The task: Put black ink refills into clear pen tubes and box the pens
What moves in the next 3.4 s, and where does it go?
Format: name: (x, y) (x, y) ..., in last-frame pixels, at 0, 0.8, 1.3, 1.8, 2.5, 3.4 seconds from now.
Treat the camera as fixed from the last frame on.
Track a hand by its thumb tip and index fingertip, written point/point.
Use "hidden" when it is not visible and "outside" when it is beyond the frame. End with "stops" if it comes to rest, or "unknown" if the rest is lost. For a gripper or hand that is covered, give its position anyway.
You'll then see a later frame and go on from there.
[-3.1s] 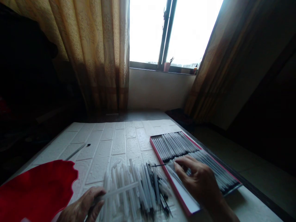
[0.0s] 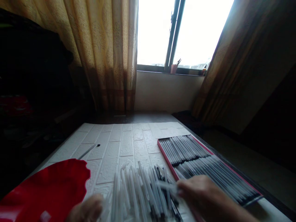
red box of pens: (203, 166) (203, 166) (203, 166) (211, 174) (208, 172) (205, 171)
pile of clear pen tubes: (132, 192) (132, 192) (132, 192) (134, 201) (127, 187) (125, 187)
right hand: (173, 201)/(183, 214) (178, 192)/(168, 182) (176, 182)/(174, 186) (181, 166)/(175, 164) (194, 160)/(185, 158) (194, 159)/(187, 158)

